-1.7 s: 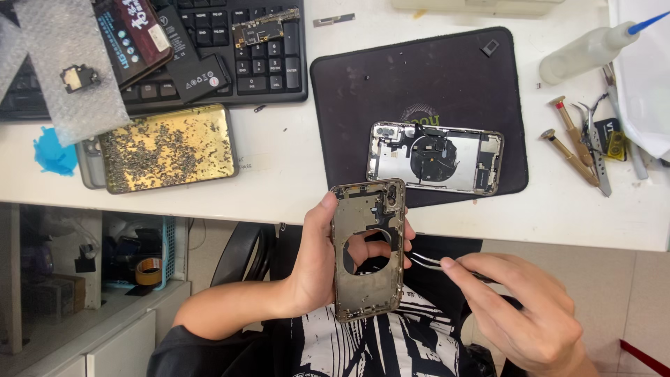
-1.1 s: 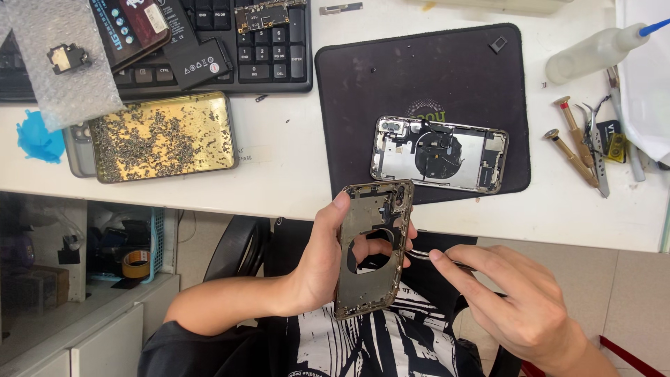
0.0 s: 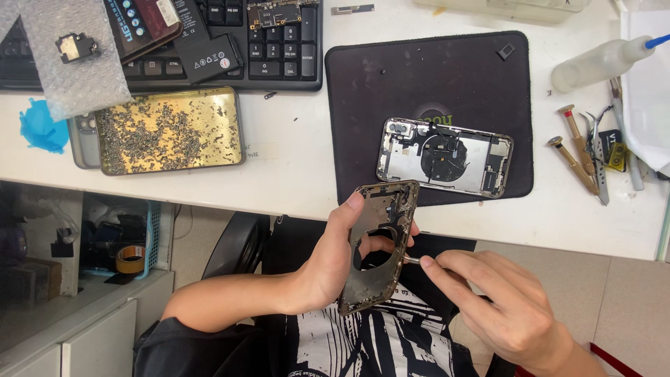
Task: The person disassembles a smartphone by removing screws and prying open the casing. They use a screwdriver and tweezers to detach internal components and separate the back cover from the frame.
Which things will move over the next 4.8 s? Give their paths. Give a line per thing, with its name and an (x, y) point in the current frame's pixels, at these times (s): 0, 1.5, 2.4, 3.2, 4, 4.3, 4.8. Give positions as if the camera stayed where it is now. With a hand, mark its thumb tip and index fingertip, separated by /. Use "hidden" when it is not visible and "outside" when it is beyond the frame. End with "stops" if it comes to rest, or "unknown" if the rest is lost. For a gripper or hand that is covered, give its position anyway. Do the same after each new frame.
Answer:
empty gold phone frame with round hole: (378, 246) (77, 167) outside (36, 2) stops
phone housing with black charging coil: (445, 158) (445, 158) (445, 158) (442, 168) (412, 205) (395, 226) (381, 201)
curved metal tweezers: (434, 266) (416, 232) (568, 214) (525, 127) (460, 194) (442, 213) (428, 203)
left hand: (354, 189)/(409, 214) (87, 97)/(114, 98) outside (410, 213)/(435, 124) (381, 243)/(444, 136) (373, 252)/(414, 135) (396, 248)/(387, 202)
right hand: (446, 276)/(427, 256) (423, 238)/(412, 218) (567, 223)/(569, 211) (519, 137)/(517, 121) (460, 201)/(450, 187) (446, 227)/(441, 208) (427, 221)/(431, 200)

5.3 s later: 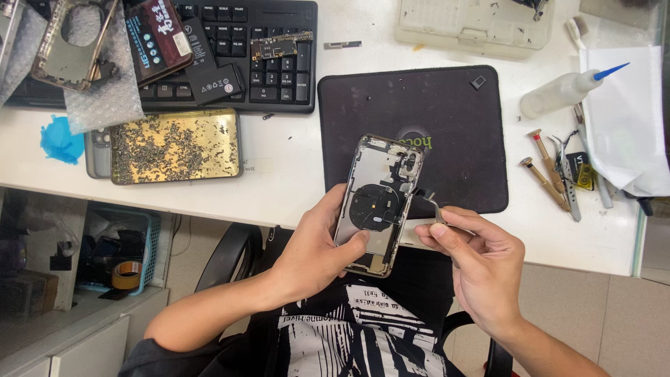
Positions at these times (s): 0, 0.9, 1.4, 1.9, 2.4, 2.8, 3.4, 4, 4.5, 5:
phone housing with black charging coil: (379, 205) (380, 202) (383, 200) (388, 195) (396, 198) stops
curved metal tweezers: (444, 222) (427, 242) (438, 242) (452, 253) (456, 259) (456, 257) stops
left hand: (366, 237)/(367, 210) (363, 220)/(370, 169) (366, 214)/(378, 165) (369, 229)/(363, 158) (366, 227)/(366, 163) stops
right hand: (443, 230)/(440, 213) (417, 245)/(410, 229) (421, 235)/(414, 223) stops

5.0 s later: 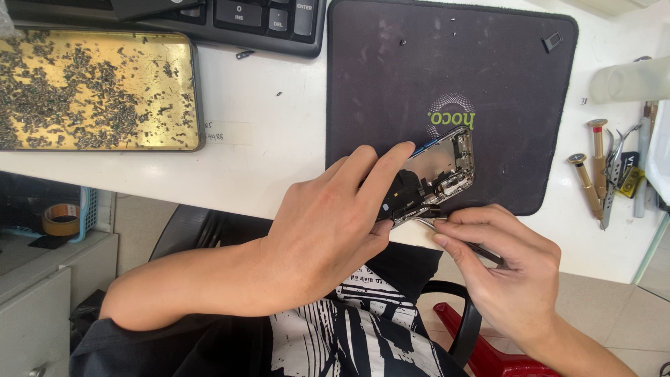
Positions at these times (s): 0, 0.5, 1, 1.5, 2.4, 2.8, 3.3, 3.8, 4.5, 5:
phone housing with black charging coil: (421, 182) (421, 183) (414, 218) (421, 244) (381, 237) (324, 211) (345, 207) (430, 211) (474, 190) (479, 207)
curved metal tweezers: (461, 240) (464, 239) (520, 213) (568, 199) (565, 205) stops
left hand: (380, 227)/(402, 144) (382, 227)/(404, 140) (391, 210)/(401, 199) (415, 241)/(427, 239) (378, 254)/(389, 213) (319, 234)/(323, 177) (336, 226)/(346, 202) (410, 225)/(412, 215) (458, 227)/(468, 192) (478, 215)/(492, 183)
right hand: (443, 238)/(442, 224) (446, 241)/(445, 225) (521, 223)/(535, 210) (583, 206)/(607, 198) (542, 251)/(562, 240) (521, 256)/(537, 247) (503, 246)/(518, 245) (562, 232)/(580, 230) (550, 224)/(543, 195) (513, 215)/(494, 185)

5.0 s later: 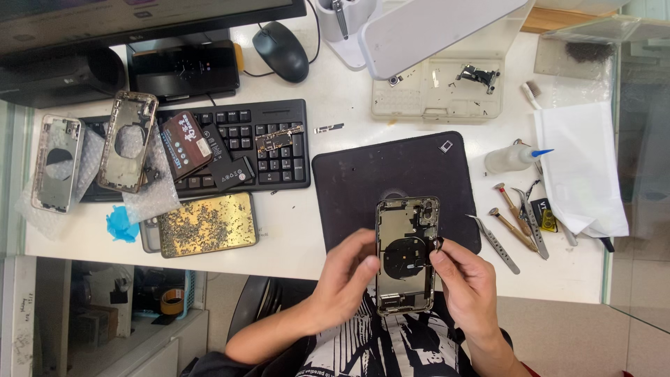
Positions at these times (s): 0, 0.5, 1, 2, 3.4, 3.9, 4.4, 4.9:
phone housing with black charging coil: (406, 254) (401, 266) (397, 270) (407, 238) (386, 225) stops
left hand: (379, 258)/(393, 241) (378, 261)/(377, 235) (371, 259)/(381, 220) (349, 181)/(345, 164) (378, 257)/(392, 258) (370, 256)/(390, 255) (376, 269)/(387, 265) (371, 267)/(383, 264)
right hand: (437, 256)/(426, 239) (405, 303)/(422, 236) (378, 316)/(413, 229) (382, 270)/(443, 220) (390, 262)/(390, 247) (388, 261)/(390, 248) (386, 271)/(389, 252) (382, 271)/(384, 253)

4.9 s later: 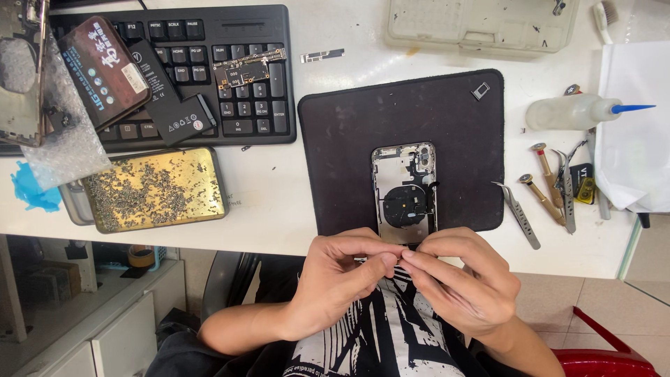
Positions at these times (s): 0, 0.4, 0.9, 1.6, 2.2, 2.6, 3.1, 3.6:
tiny black phone part: (404, 249) (403, 232) hidden hidden hidden hidden hidden hidden
left hand: (389, 256)/(403, 251) (381, 248)/(401, 232) (376, 221)/(373, 193) (376, 221)/(371, 192) (378, 218)/(373, 192) (380, 209)/(375, 173) (379, 200)/(376, 167) (376, 201)/(375, 162)
right hand: (402, 262)/(411, 245) (404, 239)/(407, 226) (386, 170)/(380, 157) (380, 166)/(379, 157) (385, 171)/(384, 158) (471, 179)/(470, 164) (546, 192)/(546, 182) (542, 194)/(541, 183)

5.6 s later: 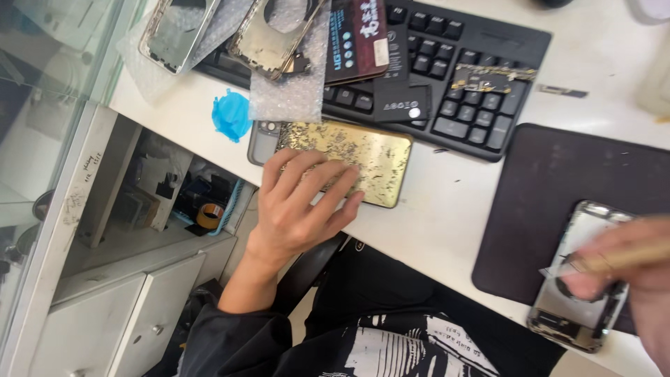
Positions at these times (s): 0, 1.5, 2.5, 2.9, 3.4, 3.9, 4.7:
gold screwdriver with black collar: (623, 257) (417, 138) (421, 145) (411, 144) (411, 136) (412, 132) (401, 134)
left hand: (357, 190)/(354, 175) (355, 189)/(354, 173) (354, 188)/(354, 173) (357, 189)/(355, 173) (354, 192)/(349, 172) (361, 189)/(348, 156) (350, 187)/(345, 164)
right hand: (605, 230)/(647, 203) (403, 159)/(425, 95) (405, 162)/(427, 107) (397, 161)/(420, 119) (398, 154)/(423, 110) (401, 147)/(425, 108) (389, 147)/(412, 109)

